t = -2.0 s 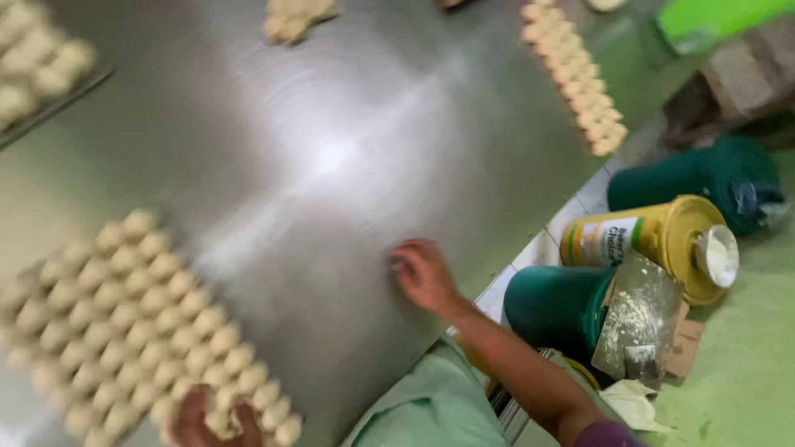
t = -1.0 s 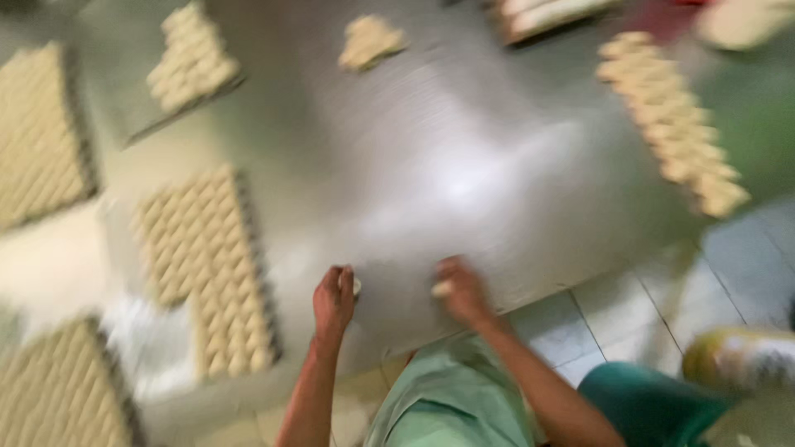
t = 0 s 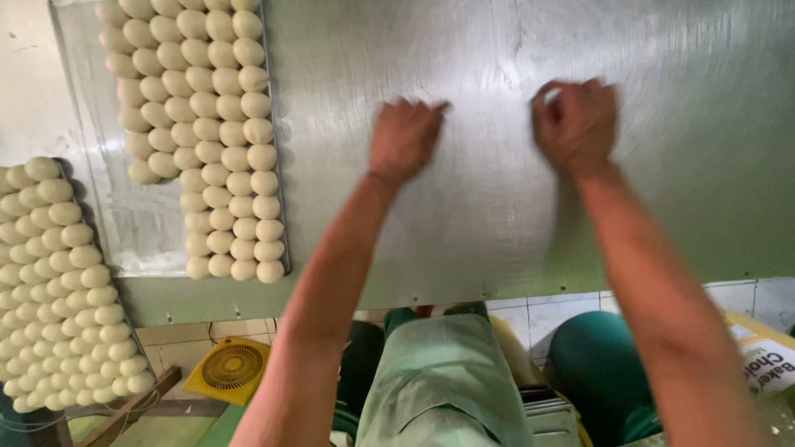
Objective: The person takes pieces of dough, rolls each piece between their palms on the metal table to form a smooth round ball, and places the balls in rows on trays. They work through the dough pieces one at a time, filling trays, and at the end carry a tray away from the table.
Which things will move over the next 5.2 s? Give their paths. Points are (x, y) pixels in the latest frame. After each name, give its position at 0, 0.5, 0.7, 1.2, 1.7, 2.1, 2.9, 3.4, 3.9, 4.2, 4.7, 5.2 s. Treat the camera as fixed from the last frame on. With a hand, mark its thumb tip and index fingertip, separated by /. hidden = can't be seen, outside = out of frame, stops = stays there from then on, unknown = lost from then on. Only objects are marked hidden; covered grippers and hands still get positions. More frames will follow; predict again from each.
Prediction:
dough ball: (405, 137) (421, 164) (361, 125) (387, 171) (259, 168) (279, 173) stops
dough ball: (569, 124) (547, 146) (590, 92) (536, 120) (279, 160) (300, 164) stops
dough ball: hidden hidden hidden hidden hidden hidden hidden hidden (541, 188) (513, 223) (488, 183) (476, 136)
dough ball: hidden hidden hidden hidden hidden hidden hidden hidden (626, 237) (661, 217) (725, 182) (746, 127)
left hand: (443, 120)/(450, 104) (455, 143)/(461, 131) (387, 93)/(400, 70) (367, 182)/(361, 167) (214, 192)/(191, 168) (151, 130)/(123, 124) (291, 127)/(260, 118) (554, 190)/(563, 169) (542, 179)/(526, 186) (540, 201)/(531, 193) (520, 168)/(530, 132) (499, 109)/(516, 84)
right hand: (541, 97)/(549, 101) (521, 117)/(525, 114) (581, 62)/(583, 61) (508, 134)/(509, 106) (214, 174)/(198, 146) (293, 178)/(308, 145) (606, 171)/(633, 150) outside (642, 176)/(642, 162) (651, 129)/(656, 123) (707, 145)/(712, 141) (718, 106)/(717, 106)

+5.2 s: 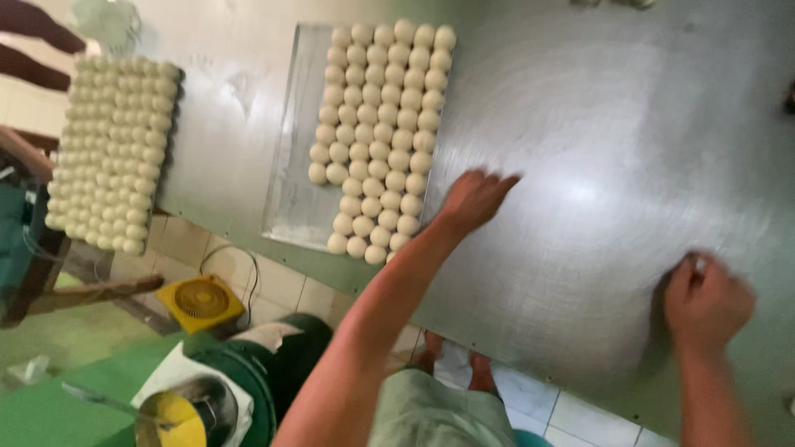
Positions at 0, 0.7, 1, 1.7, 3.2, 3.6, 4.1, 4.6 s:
dough ball: (475, 199) (495, 263) (532, 174) (345, 229) (309, 186) stops
dough ball: (699, 298) (638, 321) (690, 231) (426, 208) (328, 186) stops
dough ball: hidden hidden hidden hidden hidden (458, 293) (480, 236) (505, 203)
dough ball: hidden hidden hidden hidden (616, 287) (634, 379) (698, 348) (717, 303)
left hand: (502, 188)/(524, 174) (527, 253)/(544, 239) (558, 176)/(576, 169) (361, 242)/(362, 218) (551, 260)/(548, 250) (481, 303)/(487, 291) (507, 235)/(525, 225) (536, 199)/(546, 193)
right hand: (688, 272)/(689, 272) (622, 289)/(634, 284) (669, 210)/(671, 204) (434, 220)/(431, 193) (621, 286)/(612, 274) (625, 339)/(640, 325) (679, 305)/(691, 301) (700, 264)/(707, 265)

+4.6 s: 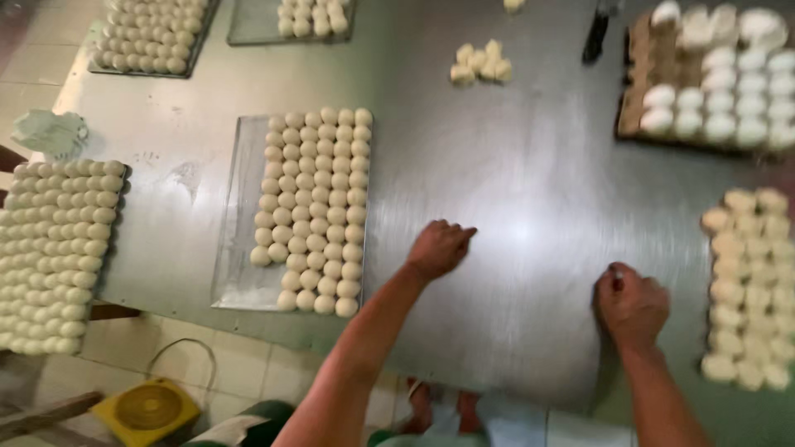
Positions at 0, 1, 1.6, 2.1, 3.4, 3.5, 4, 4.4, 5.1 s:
dough ball: (441, 247) (445, 289) (278, 271) (261, 274) stops
dough ball: (625, 302) (551, 284) (288, 273) (279, 274) stops
dough ball: hidden hidden hidden hidden (429, 268) (416, 307) (423, 261) (468, 217) (267, 325)
dough ball: hidden hidden hidden (705, 379) (613, 339) (612, 385) (640, 354) (606, 258) (328, 313)
left hand: (467, 240)/(474, 234) (454, 288)/(455, 282) (292, 287)/(285, 245) (437, 329)/(445, 299) (461, 269)/(467, 252) (439, 304)/(458, 282) (442, 253)/(456, 241) (477, 223)/(490, 214) (302, 339)/(305, 313)
right hand: (607, 273)/(613, 273) (549, 286)/(551, 278) (289, 288)/(291, 268) (673, 380)/(709, 384) (618, 322)/(620, 324) (598, 346)/(604, 346) (627, 329)/(629, 323) (589, 248)/(585, 246) (353, 330)/(351, 301)

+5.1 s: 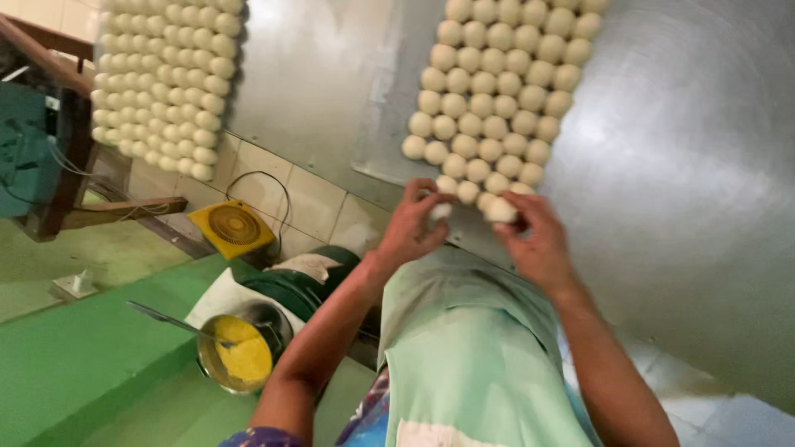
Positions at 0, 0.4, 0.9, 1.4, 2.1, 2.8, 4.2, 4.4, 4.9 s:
dough ball: (440, 210) (411, 166) hidden hidden (408, 163) stops
dough ball: (501, 210) (444, 184) hidden hidden (430, 169) stops
dough ball: hidden hidden hidden (679, 249) (662, 176) (621, 160) outside outside outside
dough ball: hidden hidden hidden (664, 267) (782, 259) outside outside outside outside
left hand: (441, 221)/(451, 196) (411, 190)/(415, 139) (597, 249)/(626, 225) (655, 236)/(657, 229) (693, 188)/(702, 171) (647, 149)/(673, 134) outside outside (584, 186)/(614, 161)
right hand: (499, 226)/(505, 195) (431, 200)/(444, 173) outside (658, 259)/(650, 253) (776, 232)/(780, 240) outside outside (486, 13)/outside outside

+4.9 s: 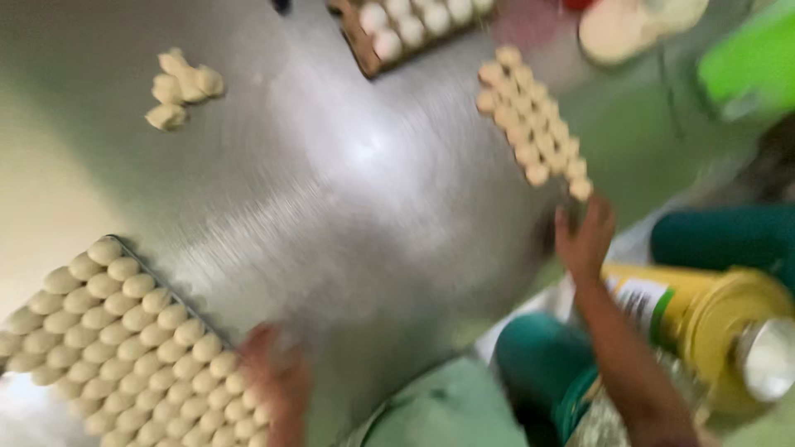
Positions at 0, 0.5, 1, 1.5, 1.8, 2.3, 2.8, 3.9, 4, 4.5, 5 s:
dough ball: hidden hidden (374, 330) (356, 370) (289, 278) (283, 286) (300, 263) (28, 374) (27, 368) (5, 378) outside
dough ball: hidden (428, 280) (433, 289) (464, 295) (457, 213) (451, 200) (409, 206) (18, 368) (4, 373) outside outside
left hand: (303, 338)/(289, 317) (383, 286)/(381, 276) (398, 303)/(390, 285) (368, 338)/(368, 309) (307, 251)/(299, 229) (294, 259)/(295, 241) (313, 239)/(315, 230) (62, 365)/(4, 357) (66, 363)/(6, 352) (354, 339)/(342, 317) (349, 303)/(343, 292)
right hand: (558, 210)/(588, 191) (440, 253)/(433, 254) (410, 276)/(407, 263) (441, 274)/(439, 264) (447, 194)/(450, 192) (433, 193)/(432, 190) (387, 198)/(390, 200) (55, 360)/(27, 347) (61, 371)/(34, 358) (523, 197)/(545, 185) (458, 230)/(450, 226)

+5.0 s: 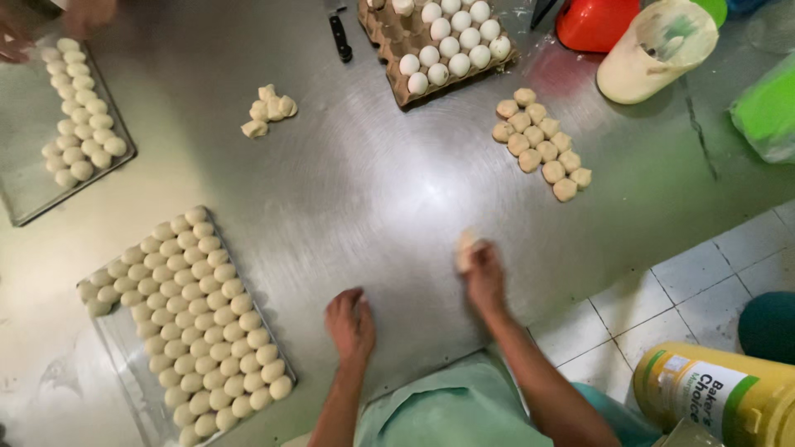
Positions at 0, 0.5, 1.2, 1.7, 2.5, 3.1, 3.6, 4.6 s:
dough ball: hidden (368, 363) (385, 310) (370, 319) (296, 302) (137, 315) (110, 319) (110, 319)
dough ball: (467, 251) (476, 325) (450, 284) (455, 284) (381, 226) (119, 311) (123, 306) (123, 306)
left hand: (366, 303)/(364, 294) (393, 344)/(389, 326) (412, 297)/(412, 276) (395, 302)/(393, 287) (311, 295)/(304, 288) (161, 315)/(136, 301) (350, 347)/(339, 321) (359, 343)/(356, 338)
right hand: (471, 250)/(468, 250) (463, 305)/(462, 294) (436, 269)/(437, 264) (439, 273)/(440, 267) (390, 231)/(387, 217) (157, 302)/(138, 293) (543, 261)/(557, 250) (488, 289)/(485, 281)

